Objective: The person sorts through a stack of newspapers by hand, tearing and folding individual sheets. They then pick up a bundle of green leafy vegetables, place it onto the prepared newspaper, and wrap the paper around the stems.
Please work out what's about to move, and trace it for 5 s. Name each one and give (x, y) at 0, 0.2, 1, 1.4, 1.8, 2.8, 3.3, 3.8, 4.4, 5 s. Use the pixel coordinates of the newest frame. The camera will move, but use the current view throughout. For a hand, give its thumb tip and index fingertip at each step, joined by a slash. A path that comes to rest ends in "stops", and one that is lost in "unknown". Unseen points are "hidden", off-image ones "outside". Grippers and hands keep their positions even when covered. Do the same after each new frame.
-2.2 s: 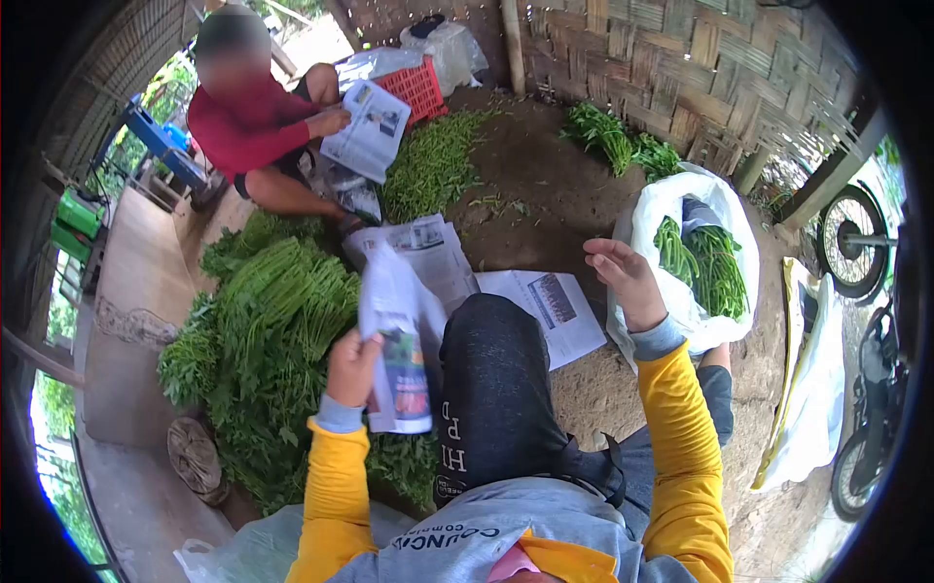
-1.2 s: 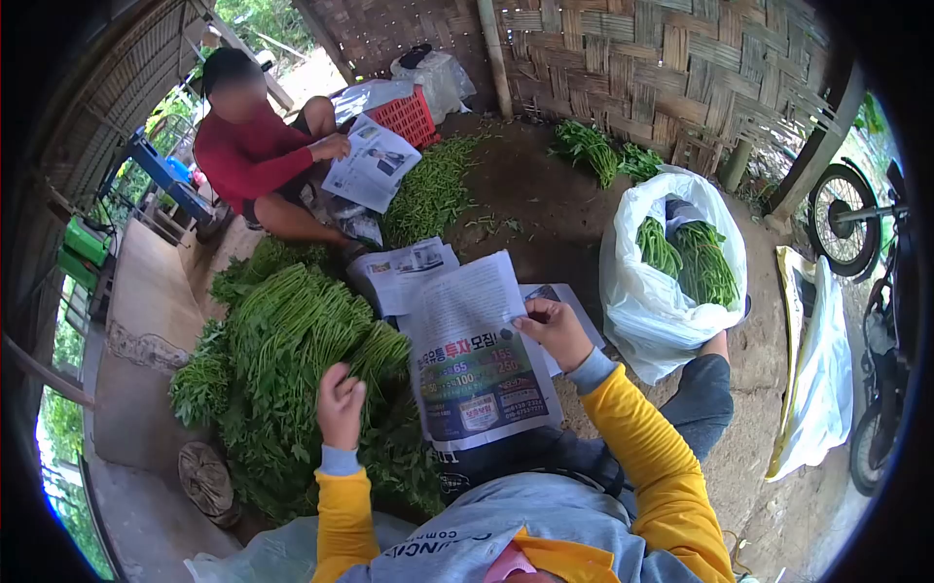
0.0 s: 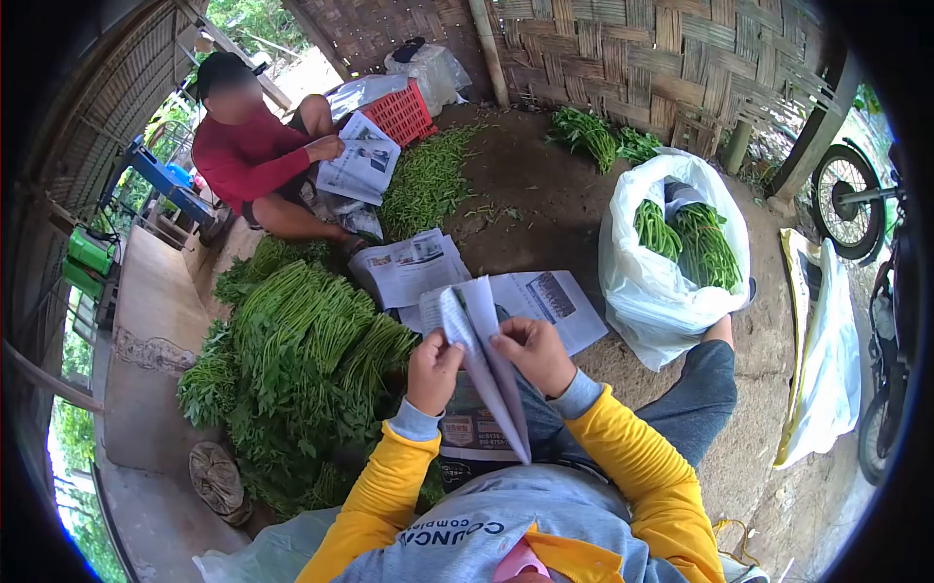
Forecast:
newspaper sheet with red advertisement: (479, 372) (458, 357) (492, 338) (470, 379) (441, 388) (463, 377) (369, 326) (361, 218) (448, 181) (378, 237)
newspaper half with phone advertisement: hidden hidden hidden hidden hidden (527, 340) (625, 267) (579, 226) (422, 217) (401, 261)
left hand: (457, 342)/(462, 340) (360, 336)/(376, 327) (272, 353)/(281, 339) (308, 378)/(316, 369) (353, 348)/(344, 335) (432, 348)/(426, 317) (282, 314)/(282, 313) (373, 271)/(369, 251) (381, 206)/(384, 197) (350, 258)/(354, 268)
right hand: (496, 340)/(497, 336) (562, 298)/(558, 299) (761, 245)/(755, 244) (558, 273)/(556, 238) (473, 311)/(481, 296) (568, 331)/(567, 304) (705, 240)/(701, 230) (555, 218)/(553, 219) (507, 325)/(496, 278) (570, 345)/(572, 332)

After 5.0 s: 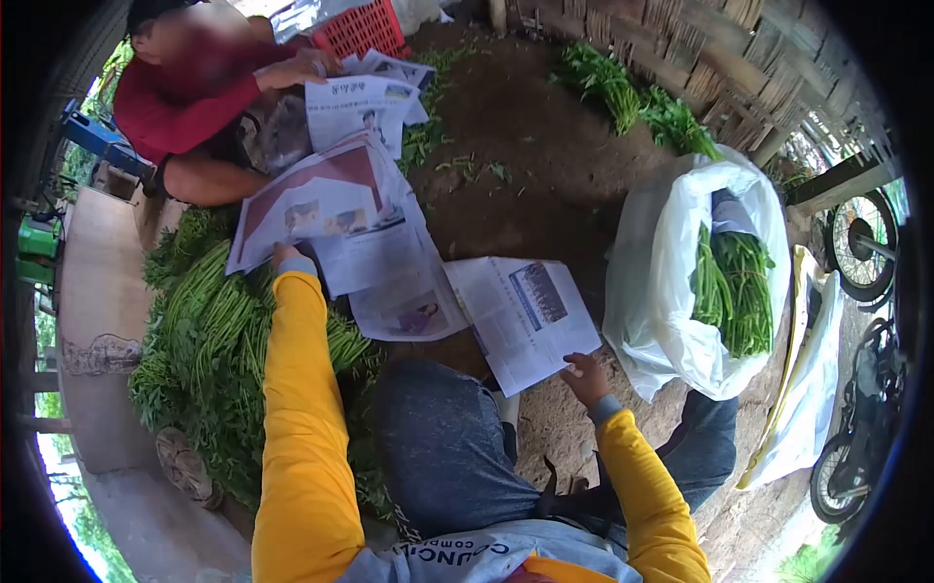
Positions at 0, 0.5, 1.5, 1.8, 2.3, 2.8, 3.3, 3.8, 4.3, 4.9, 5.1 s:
newspaper sheet with red advertisement: (321, 201) (355, 228) stops
newspaper half with phone advertisement: (350, 233) (367, 246) stops
newspaper sheet with photos and blue panel: (522, 318) (521, 304) (559, 524) (520, 535) (521, 527) (520, 536) (579, 562) outside outside (534, 549) (539, 573)
left hand: (283, 239)/(289, 248) (460, 361)/(457, 350) (516, 554)/(536, 499) (485, 561)/(502, 528) (481, 550)/(501, 515) (482, 529)/(509, 503) (580, 548)/(586, 535) outside outside (488, 579)/(470, 569) outside/(452, 578)
right hand: (560, 378)/(564, 358) (527, 366)/(525, 364) (533, 575)/(530, 542) (492, 566)/(490, 535) (502, 564)/(490, 530) (531, 536)/(518, 526) outside outside outside (647, 549)/(659, 532) (705, 572)/(717, 559)

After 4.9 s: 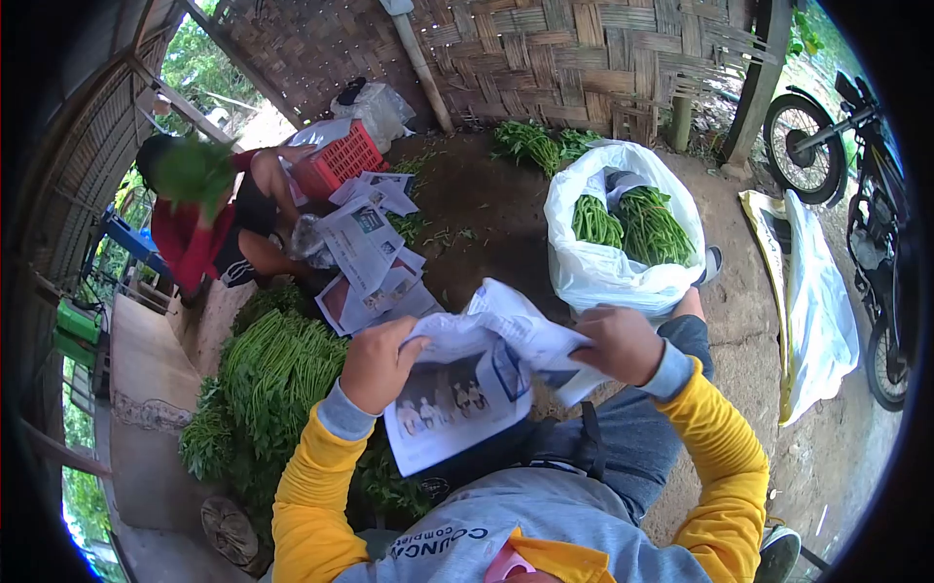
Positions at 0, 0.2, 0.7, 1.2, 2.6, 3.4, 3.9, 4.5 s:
newspaper sheet with photos and blue panel: (482, 372) (473, 360) (467, 365) (459, 286) (452, 347) (444, 347) (440, 351) (441, 354)
left hand: (427, 338)/(418, 336) (411, 335)/(404, 330) (362, 395)/(357, 377) (294, 381)/(283, 365) (429, 291)/(422, 287) (430, 283)/(427, 279) (418, 277)/(416, 280) (408, 285)/(403, 286)
right hand: (576, 358)/(576, 340) (616, 333)/(619, 320) (681, 307)/(674, 294) (746, 160)/(753, 151) (546, 204)/(552, 203) (436, 281)/(432, 268) (433, 273)/(428, 243) (511, 221)/(522, 237)

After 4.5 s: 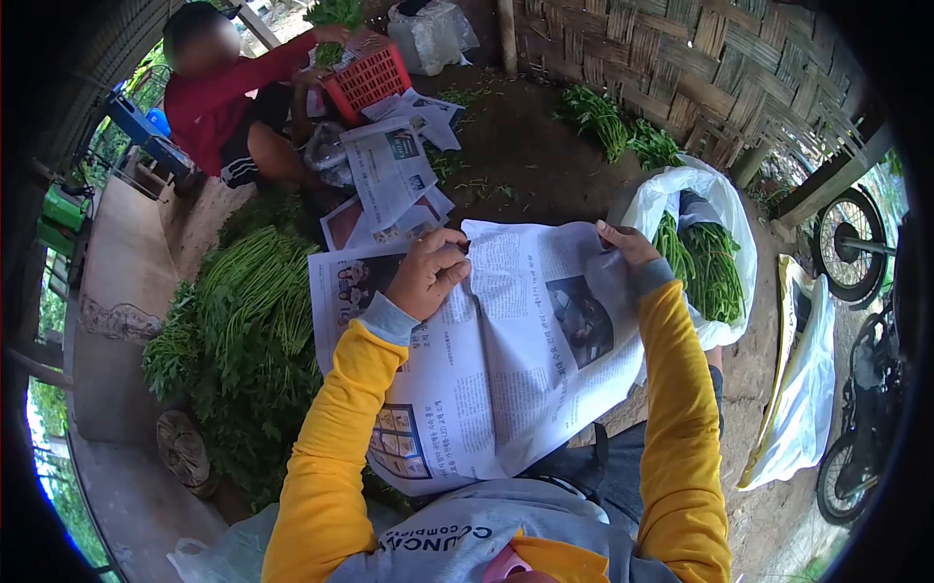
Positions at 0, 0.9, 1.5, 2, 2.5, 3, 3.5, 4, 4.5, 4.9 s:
newspaper sheet with photos and blue panel: (479, 354) (473, 371) (475, 373) (469, 369) (472, 370) (471, 371) (481, 373) (483, 383) (477, 389) (473, 403)
left hand: (468, 269)/(459, 266) (468, 274)/(460, 274) (473, 283)/(469, 281) (471, 274)/(463, 273) (480, 277)/(467, 276) (476, 272)/(464, 274) (354, 271)/(329, 258) (323, 303)/(328, 301) (303, 309)/(313, 311) (327, 348)/(331, 345)
right hand: (598, 220)/(595, 235) (638, 279)/(626, 282) (643, 267)/(627, 264) (628, 268)/(621, 282) (638, 290)/(628, 296) (630, 324)/(635, 318) (657, 331)/(652, 320) (674, 328)/(663, 328) (684, 336)/(673, 332) (652, 368)/(647, 364)

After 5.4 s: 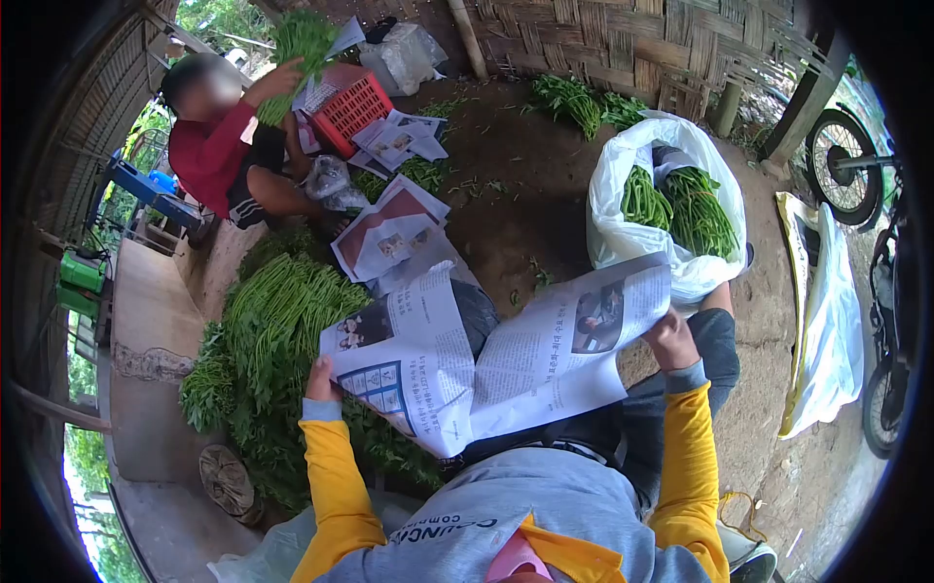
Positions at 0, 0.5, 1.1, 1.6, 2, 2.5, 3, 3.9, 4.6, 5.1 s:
newspaper sheet with photos and blue panel: (470, 367) (414, 363) (413, 367) (401, 346) hidden hidden hidden hidden hidden hidden
newspaper piece with group photo: hidden (589, 345) (669, 331) (594, 260) (560, 315) (562, 341) (567, 348) (575, 361) (581, 369) (571, 326)
left hand: (325, 353)/(338, 347) (333, 354)/(336, 344) (342, 352)/(339, 343) (525, 332)/(520, 280) (548, 314)/(558, 322) (556, 338)/(567, 310) (554, 343)/(568, 321) (540, 327)/(556, 329) (550, 330)/(564, 326) (410, 305)/(416, 299)
right hand: (657, 326)/(645, 302) (666, 323)/(666, 311) (752, 318)/(752, 305) (706, 275)/(692, 257) (630, 342)/(638, 303) (567, 357)/(566, 327) (567, 366)/(568, 347) (572, 328)/(571, 309) (579, 336)/(575, 318) (727, 283)/(727, 285)

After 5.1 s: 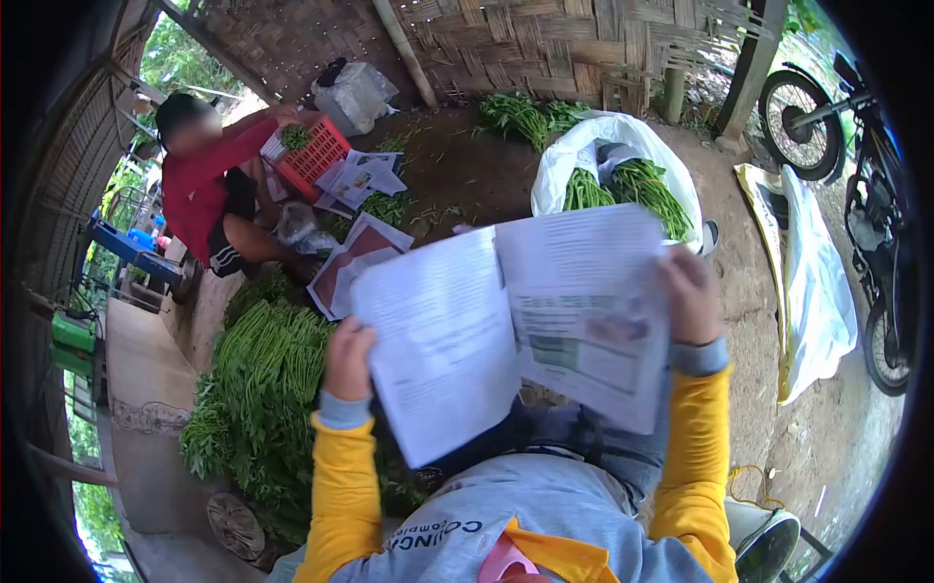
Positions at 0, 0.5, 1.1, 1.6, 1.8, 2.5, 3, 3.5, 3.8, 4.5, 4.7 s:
newspaper piece with group photo: (508, 328) (453, 350) (394, 378) (431, 362) (431, 361) (412, 374) (367, 358) (378, 327) (394, 340) (308, 303) (318, 260)
newspaper piece with green advertisement: hidden hidden hidden hidden hidden (508, 325) (553, 286) (579, 176) (484, 209) (386, 316) (399, 259)
left hand: (364, 330)/(369, 324) (272, 401)/(281, 394) (363, 320)/(337, 285) (438, 284)/(428, 295) (428, 282)/(421, 294) (377, 353)/(369, 339) (300, 344)/(296, 337) (324, 300)/(324, 300) (321, 298)/(332, 295) (322, 308)/(327, 298) (336, 265)/(342, 259)
right hand: (664, 261)/(664, 263) (511, 265)/(511, 222) (417, 287)/(417, 279) (445, 296)/(453, 282) (436, 293)/(451, 281) (527, 305)/(521, 287) (613, 217)/(609, 205) (517, 193)/(507, 183) (446, 238)/(447, 226) (435, 244)/(444, 230) (451, 241)/(456, 231)

